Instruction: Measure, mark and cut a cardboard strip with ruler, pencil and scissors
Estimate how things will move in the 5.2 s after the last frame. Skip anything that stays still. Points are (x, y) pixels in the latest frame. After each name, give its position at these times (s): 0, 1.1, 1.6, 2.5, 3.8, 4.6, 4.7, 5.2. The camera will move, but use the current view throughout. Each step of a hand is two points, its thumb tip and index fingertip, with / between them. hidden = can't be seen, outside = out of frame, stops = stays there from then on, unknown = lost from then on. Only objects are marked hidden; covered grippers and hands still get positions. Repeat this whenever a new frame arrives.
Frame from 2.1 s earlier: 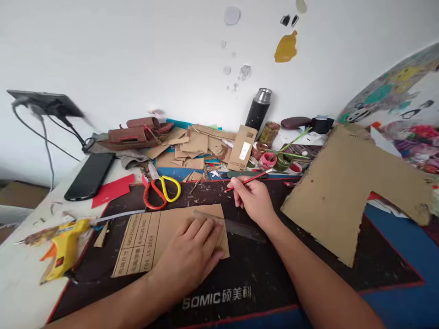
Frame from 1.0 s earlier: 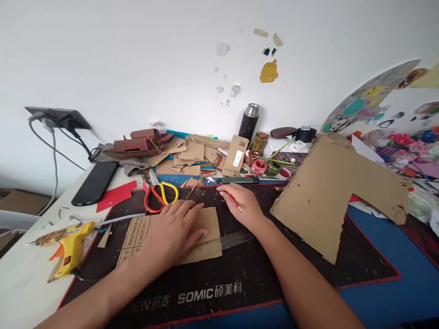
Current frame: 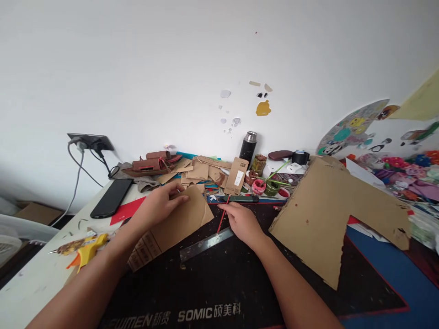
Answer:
printed cardboard strip: (171, 227) (175, 229) (191, 220) (198, 201) (188, 194) (194, 197) stops
red pencil: (224, 214) (218, 232) stops
left hand: (187, 196)/(183, 195) (194, 198)/(190, 199) (199, 198)/(197, 198) (203, 206)/(201, 204) (198, 201)/(195, 196) (201, 205)/(199, 207) (204, 207)/(202, 208) (206, 208)/(202, 205)
right hand: (229, 211)/(216, 206) (224, 206)/(218, 201) (223, 200)/(221, 209) (237, 194)/(231, 207) (230, 196)/(223, 209) (236, 193)/(227, 206) (236, 192)/(225, 203) (236, 191)/(225, 200)

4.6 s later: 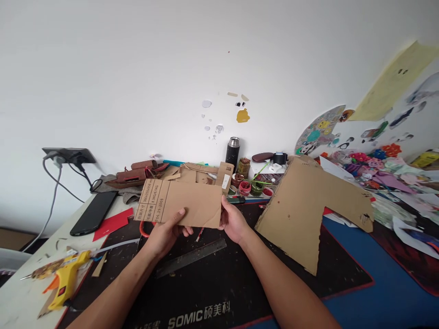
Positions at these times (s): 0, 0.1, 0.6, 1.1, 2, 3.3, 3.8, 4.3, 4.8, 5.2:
printed cardboard strip: (180, 203) (182, 205) (181, 205) (176, 202) (180, 206) (178, 200) (174, 200) (172, 200) stops
left hand: (189, 210)/(187, 213) (191, 212)/(190, 213) (193, 213)/(190, 211) (187, 207)/(182, 202) (189, 213)/(187, 212) (189, 211)/(185, 202) (185, 208)/(181, 204) (186, 207)/(182, 199) (186, 208)/(181, 198) (175, 201)/(178, 197)
right hand: (222, 195)/(215, 209) (222, 195)/(213, 206) (222, 194)/(213, 203) (218, 198)/(218, 206) (220, 201)/(217, 206) (216, 200)/(214, 204) (213, 203)/(212, 207) (210, 204)/(211, 211) (208, 206)/(213, 215) (205, 209)/(209, 218)

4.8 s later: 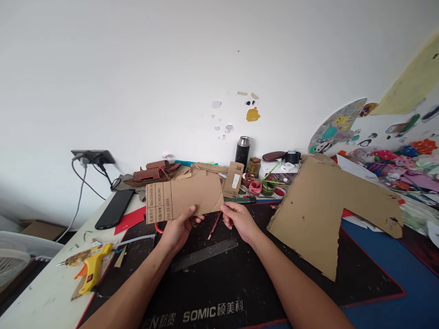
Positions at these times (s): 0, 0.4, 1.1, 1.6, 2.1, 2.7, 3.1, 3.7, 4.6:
printed cardboard strip: (185, 198) (184, 195) (203, 238) (212, 206) (198, 195) (191, 194) (191, 195) (157, 191) (138, 189)
left hand: (197, 206)/(192, 196) (187, 199)/(189, 196) (202, 213)/(201, 218) (207, 232)/(203, 223) (198, 205)/(201, 205) (189, 202)/(186, 199) (189, 202)/(187, 200) (170, 191)/(168, 192) (151, 190)/(159, 192)
right hand: (219, 205)/(223, 214) (216, 207)/(220, 216) (227, 198)/(223, 211) (240, 189)/(236, 196) (222, 202)/(216, 213) (234, 192)/(222, 205) (229, 196)/(222, 208) (216, 207)/(211, 213) (164, 226)/(166, 219)

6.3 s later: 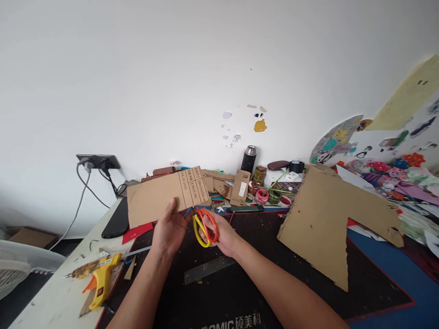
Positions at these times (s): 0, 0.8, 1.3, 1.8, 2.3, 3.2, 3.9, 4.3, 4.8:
printed cardboard strip: (168, 195) (141, 204) (151, 207) (155, 206) (154, 207) (160, 204) (161, 240) (168, 237) (184, 204)
red and yellow scissors: (203, 225) (216, 222) (220, 223) (220, 223) (219, 226) (220, 225) (232, 217) (231, 220) (236, 215)
left hand: (176, 197)/(177, 196) (163, 198)/(172, 205) (177, 203)/(181, 211) (178, 203)/(183, 211) (178, 203)/(184, 213) (179, 201)/(182, 209) (176, 199)/(185, 202) (184, 201)/(186, 198) (203, 213)/(203, 218)
right hand: (203, 214)/(200, 219) (218, 211)/(202, 209) (210, 213)/(203, 217) (204, 218)/(204, 221) (204, 220)/(201, 217) (204, 216)/(202, 218) (227, 200)/(221, 220) (216, 212)/(215, 215) (223, 203)/(223, 210)

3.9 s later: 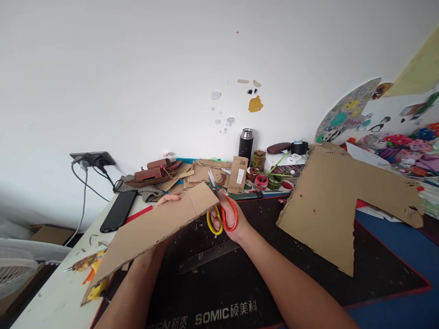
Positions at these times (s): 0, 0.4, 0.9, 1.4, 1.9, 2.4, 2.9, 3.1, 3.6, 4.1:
printed cardboard strip: (152, 233) (158, 230) (173, 196) (156, 194) (157, 199) (155, 201) (158, 205) (158, 205) (156, 206) (155, 209)
red and yellow scissors: (220, 207) (220, 210) (225, 204) (212, 214) (214, 217) stops
left hand: (164, 191)/(176, 193) (175, 193)/(179, 189) (192, 204)/(195, 208) (174, 196)/(176, 199) (185, 201)/(187, 207) (187, 203)/(188, 207) (191, 205)/(194, 208) stops
right hand: (217, 189)/(214, 209) (207, 202)/(208, 205) (213, 192)/(217, 200) (209, 201)/(194, 204) (205, 200)/(201, 214) (203, 201)/(206, 216) (203, 201)/(207, 216) (201, 201)/(208, 217) stops

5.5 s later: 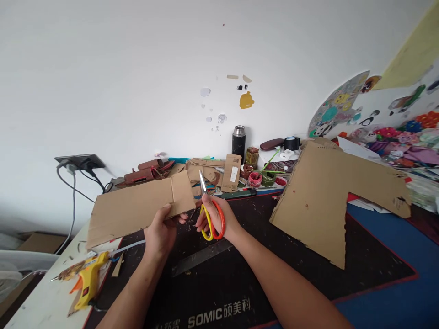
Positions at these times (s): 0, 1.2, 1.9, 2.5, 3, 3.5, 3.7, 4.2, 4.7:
printed cardboard strip: (143, 207) (148, 204) (150, 200) (154, 201) (149, 251) (168, 208) (171, 201) (160, 197) (160, 197)
red and yellow scissors: (210, 212) (216, 209) (213, 210) (215, 208) (215, 212) (219, 205) (222, 203) (222, 202) (216, 206)
left hand: (171, 205)/(177, 210) (177, 206)/(181, 213) (173, 200)/(174, 207) (187, 204)/(182, 218) (168, 194)/(175, 188) (191, 216)/(184, 206) (192, 215)/(194, 208) (178, 202)/(182, 199) (179, 202)/(182, 200)
right hand: (202, 192)/(197, 207) (206, 188)/(206, 205) (200, 196)/(203, 206) (204, 192)/(208, 206) (203, 193)/(205, 211) (208, 190)/(207, 195) (211, 188)/(210, 194) (212, 186)/(210, 195) (206, 190)/(208, 203)

